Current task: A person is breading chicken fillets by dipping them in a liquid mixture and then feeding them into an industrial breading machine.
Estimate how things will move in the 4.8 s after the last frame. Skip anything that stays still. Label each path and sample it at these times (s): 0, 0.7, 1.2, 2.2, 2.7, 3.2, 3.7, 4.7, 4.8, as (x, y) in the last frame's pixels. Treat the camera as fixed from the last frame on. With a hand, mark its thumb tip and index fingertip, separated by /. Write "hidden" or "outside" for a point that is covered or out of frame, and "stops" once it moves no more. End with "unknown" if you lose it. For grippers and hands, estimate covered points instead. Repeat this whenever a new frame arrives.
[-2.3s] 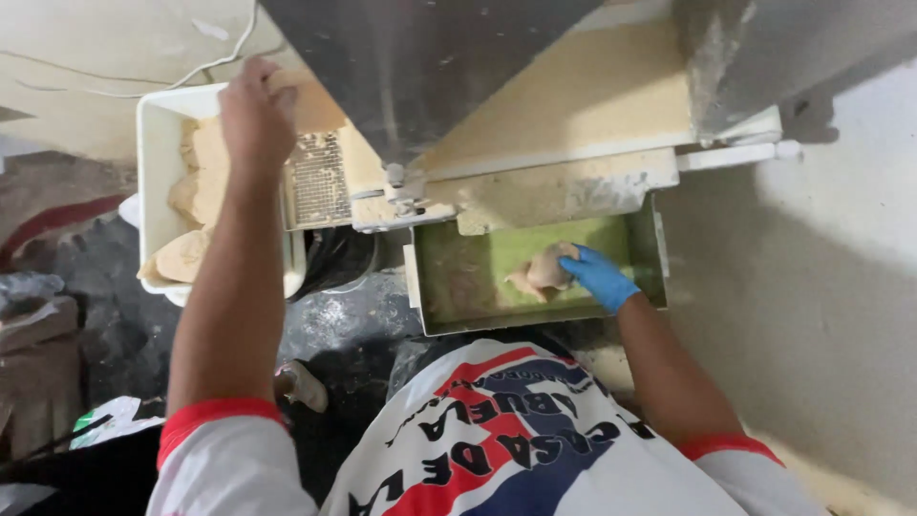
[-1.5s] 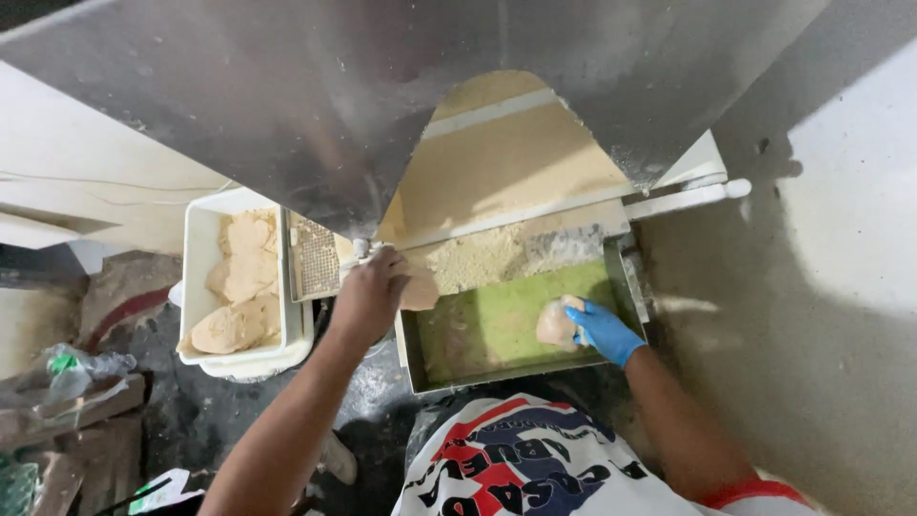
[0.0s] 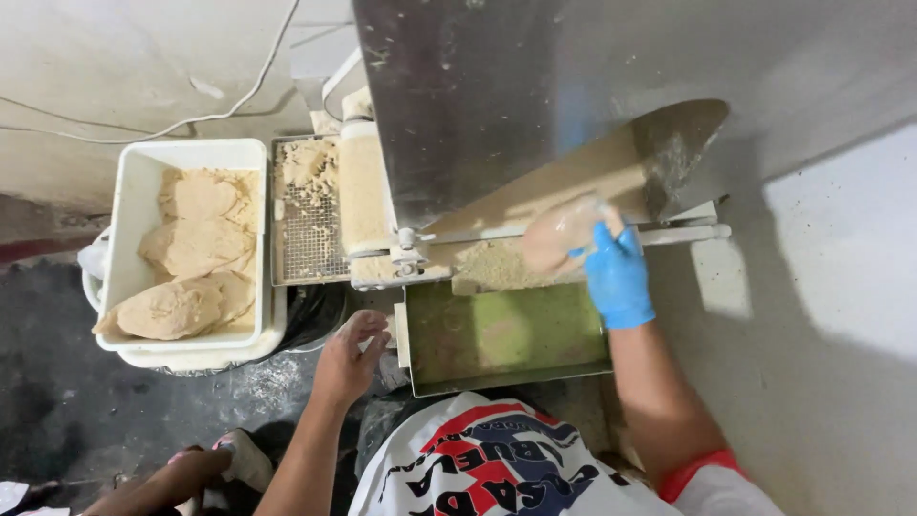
breaded chicken fillet: hidden hidden hidden (337, 162) (217, 198) (208, 193) stops
broad chicken fillet: (566, 234) (538, 186) (538, 186) hidden hidden hidden hidden (329, 149) (325, 151)
chicken fillet: hidden hidden hidden (574, 332) (558, 321) (560, 300) (567, 284) (540, 173) (540, 173)
left hand: (384, 337)/(383, 320) (353, 224)/(342, 212) (360, 182)/(354, 171) (338, 157)/(324, 140) (168, 187)/(183, 172) (323, 197)/(312, 188) (352, 187)/(344, 184) (327, 145)/(320, 129) (313, 137)/(307, 123)
right hand: (597, 219)/(602, 209) (505, 346)/(500, 324) (560, 319)/(558, 318) (574, 345)/(581, 335) (572, 323)/(579, 327) (599, 309)/(603, 298) (585, 290)/(593, 277) (478, 344)/(477, 327) (495, 351)/(504, 319)

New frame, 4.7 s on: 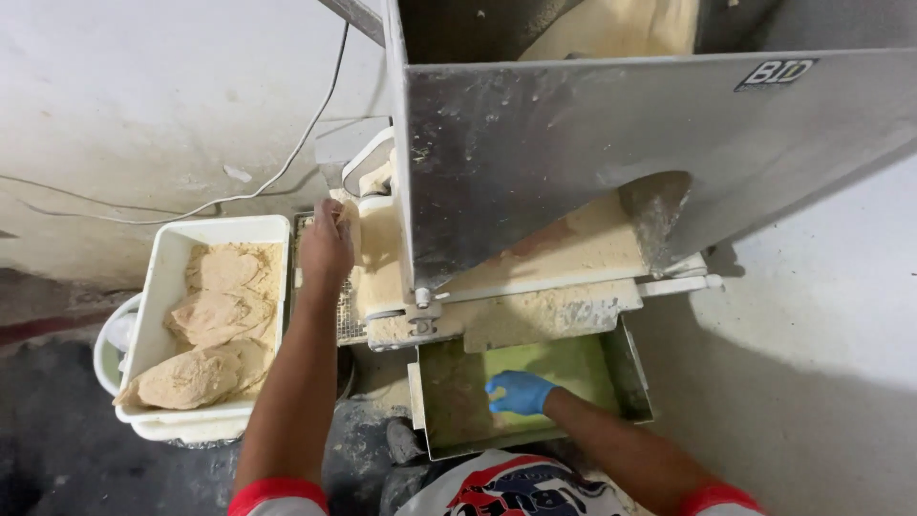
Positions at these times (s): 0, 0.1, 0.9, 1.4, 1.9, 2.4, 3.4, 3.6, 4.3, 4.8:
broad chicken fillet: (348, 226) (345, 229) (365, 327) (557, 287) (539, 236) hidden hidden hidden hidden hidden
chicken fillet: (542, 239) (542, 239) (542, 239) (542, 239) hidden hidden (351, 233) (329, 222) (388, 334) (556, 217)
oval chicken fillet: hidden hidden hidden hidden (549, 385) (566, 374) (543, 394) (529, 392) stops
left hand: (346, 223)/(340, 210) (334, 217)/(330, 205) (349, 313)/(335, 294) (530, 276)/(525, 265) (577, 292)/(570, 263) (367, 271)/(350, 274) (342, 224)/(326, 218) (312, 208)/(319, 200) (359, 323)/(353, 302) (532, 241)/(530, 225)
right hand: (490, 406)/(487, 389) (506, 413)/(514, 380) (571, 412)/(570, 406) (554, 389)/(555, 363) (566, 387)/(566, 385) (576, 371)/(574, 361) (543, 387)/(541, 360) (541, 383)/(531, 381) (534, 406)/(537, 384) (534, 403)/(539, 380)

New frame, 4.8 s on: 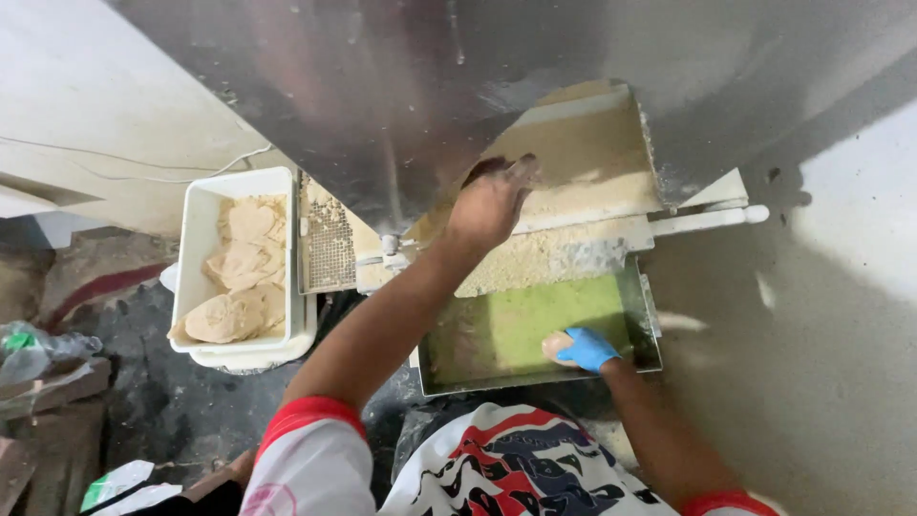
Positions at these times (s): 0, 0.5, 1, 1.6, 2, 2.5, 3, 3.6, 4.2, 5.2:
broad chicken fillet: hidden hidden (371, 194) (329, 170) (216, 192) (232, 262) stops
chicken fillet: (552, 161) hidden hidden hidden hidden hidden hidden (369, 197) (341, 181) (226, 217)
oval chicken fillet: (557, 345) (536, 345) (508, 339) (494, 336) (493, 331) (460, 298) (478, 282) (442, 171) (442, 171) hidden
left hand: (529, 189)/(530, 170) (355, 211)/(367, 231) (348, 191)/(339, 189) (317, 156)/(311, 138) (189, 168)/(183, 163) (263, 252)/(260, 231) (388, 196)/(369, 195) (366, 195)/(353, 189) (327, 165)/(317, 149) (246, 211)/(246, 195)
right hand: (556, 357)/(566, 334) (573, 361)/(576, 349) (555, 346)/(571, 348) (561, 334)/(569, 338) (578, 330)/(586, 336) (584, 316)/(594, 306) (591, 279)/(612, 268) (512, 245)/(513, 215) (508, 339)/(500, 337) (525, 368)/(536, 367)

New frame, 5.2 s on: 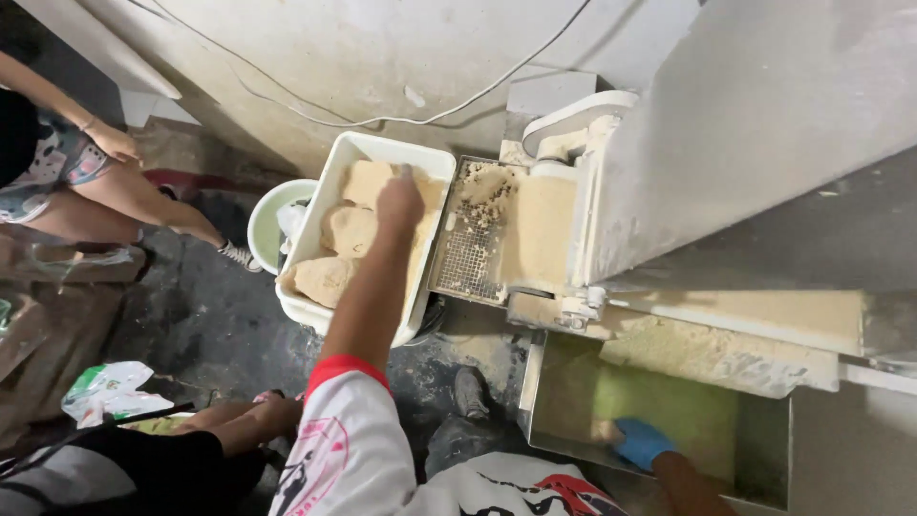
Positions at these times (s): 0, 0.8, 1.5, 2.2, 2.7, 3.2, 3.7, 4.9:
oval chicken fillet: hidden hidden hidden (554, 227) (568, 223) (711, 285) outside hidden
long chicken fillet: (606, 431) (648, 429) (719, 421) (834, 326) (718, 275) (718, 275) (718, 275) hidden
small chicken fillet: hidden hidden hidden hidden hidden hidden (619, 424) (682, 439)
left hand: (402, 189)/(405, 171) (544, 240)/(520, 235) (522, 218)/(509, 210) (544, 198)/(532, 185) (533, 180)/(525, 165) (517, 177)/(512, 171) (530, 331)/(527, 318) (521, 228)/(494, 226)
right hand: (604, 439)/(609, 439) (653, 439)/(667, 444) (723, 420)/(733, 413) (888, 307)/(902, 296) (608, 400)/(613, 377) (625, 432)/(619, 388) (618, 434)/(634, 432) (687, 439)/(688, 440)

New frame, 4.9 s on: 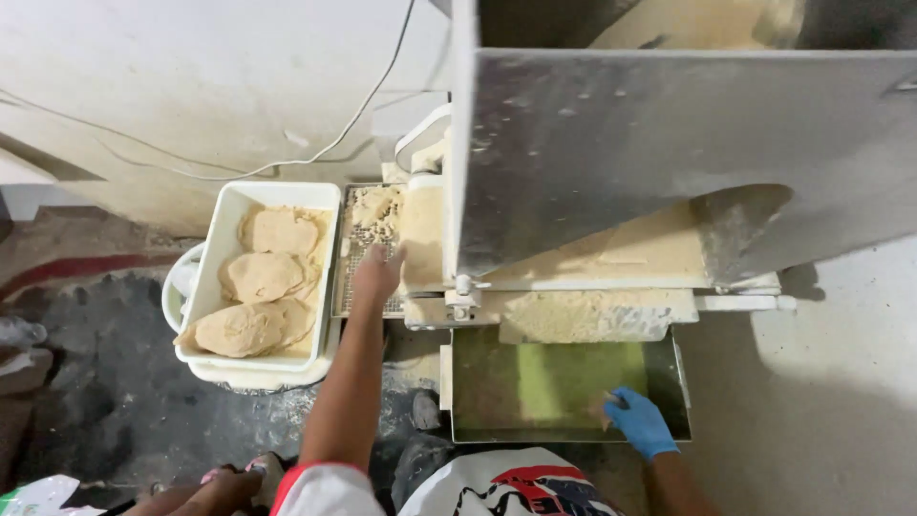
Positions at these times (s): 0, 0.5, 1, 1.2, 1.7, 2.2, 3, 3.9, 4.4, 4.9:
oval chicken fillet: hidden hidden hidden hidden hidden hidden hidden (400, 197) (312, 250) (277, 242)
long chicken fillet: hidden hidden (410, 204) (401, 199) (368, 256) (549, 313) (595, 250) hidden hidden hidden
small chicken fillet: (605, 409) (607, 375) (592, 383) (594, 396) (586, 396) (588, 393) (593, 390) (593, 381) (581, 367) hidden
left hand: (404, 246)/(385, 250) (395, 236)/(390, 240) (395, 187)/(385, 181) (379, 168)/(378, 164) (351, 244)/(353, 239) (566, 297)/(568, 291) (399, 235)/(381, 242) (385, 195)/(380, 177) (297, 240)/(283, 217) (252, 234)/(258, 220)
right hand: (608, 407)/(611, 408) (614, 379)/(623, 373) (606, 377)/(607, 371) (608, 389)/(609, 381) (585, 392)/(582, 390) (586, 393)/(588, 388) (601, 390)/(600, 389) (605, 383)/(602, 382) (602, 358)/(602, 345) (589, 278)/(603, 259)

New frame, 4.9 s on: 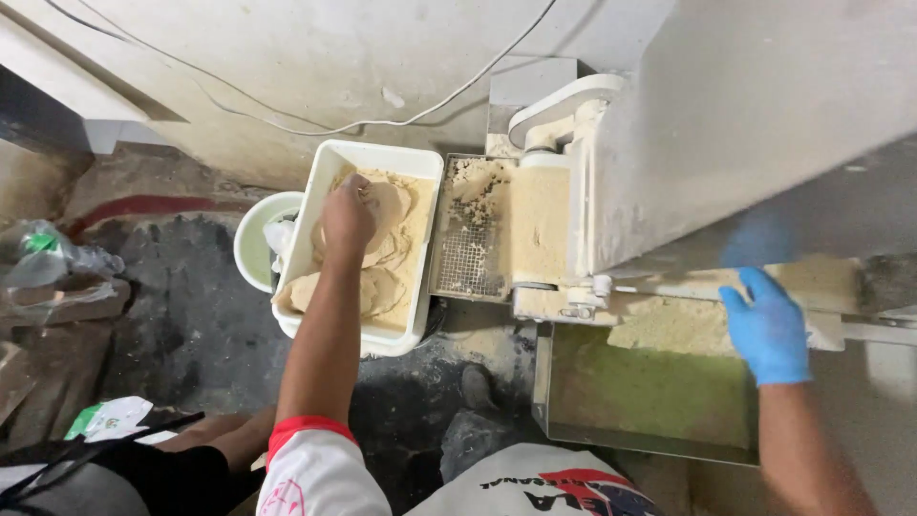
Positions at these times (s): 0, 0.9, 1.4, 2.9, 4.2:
oval chicken fillet: (378, 209) (374, 186) stops
long chicken fillet: hidden (522, 218) (530, 205) (376, 232) (367, 233)
raw chicken fillet: hidden hidden (628, 392) (700, 383) (714, 239)
left hand: (360, 201)/(366, 186) (511, 216)/(503, 218) (515, 192)/(505, 174) (362, 212)/(345, 204) (514, 189)/(508, 184)
right hand: (726, 288)/(740, 267) (609, 420)/(619, 386) (633, 379)/(630, 360) (723, 395)/(729, 389) (639, 385)/(638, 350)

